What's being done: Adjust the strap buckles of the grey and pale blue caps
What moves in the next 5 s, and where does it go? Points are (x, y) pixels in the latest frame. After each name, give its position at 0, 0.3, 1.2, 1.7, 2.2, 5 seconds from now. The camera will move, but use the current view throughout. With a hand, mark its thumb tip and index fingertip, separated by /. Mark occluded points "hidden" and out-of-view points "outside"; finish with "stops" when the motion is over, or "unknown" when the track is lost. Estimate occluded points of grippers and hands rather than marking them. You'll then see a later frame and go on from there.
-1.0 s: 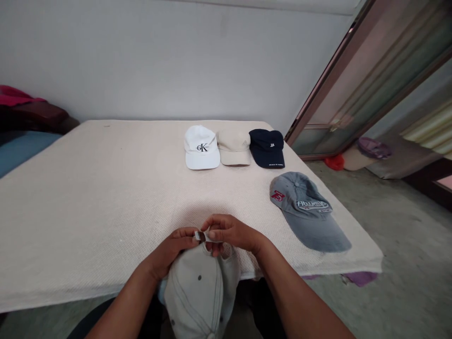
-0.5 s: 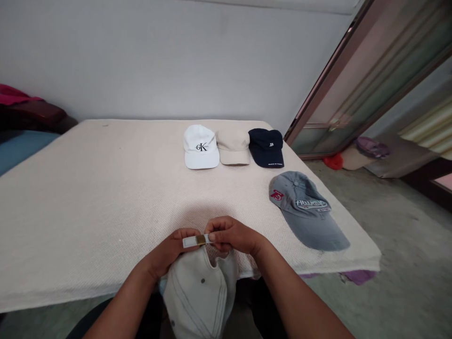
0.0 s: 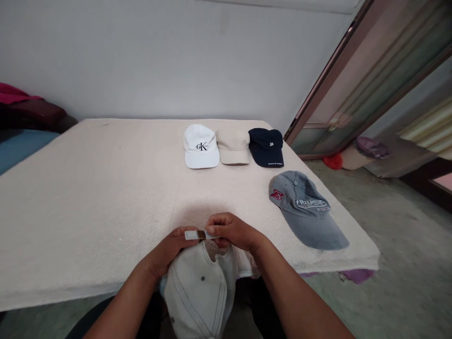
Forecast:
pale blue baseball cap: (201, 286) (202, 288) (200, 290) (200, 291) (200, 289) (235, 206)
left hand: (204, 240)/(207, 238) (206, 243)/(207, 241) (200, 241)/(199, 243) (206, 245)/(205, 248) (206, 240)/(208, 239) (217, 203)/(217, 204)
right hand: (209, 232)/(213, 237) (210, 239)/(211, 240) (209, 238)/(209, 237) (203, 242)/(207, 241) (207, 237)/(202, 233) unknown

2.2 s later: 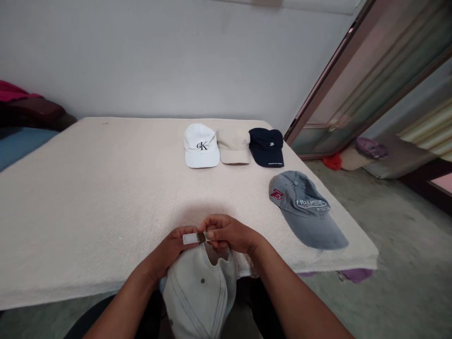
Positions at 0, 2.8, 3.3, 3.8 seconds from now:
pale blue baseball cap: (200, 288) (235, 206) (232, 208) (231, 207)
left hand: (206, 239)/(208, 238) (216, 202)/(217, 203) (212, 211)/(211, 210) (189, 227)/(184, 235)

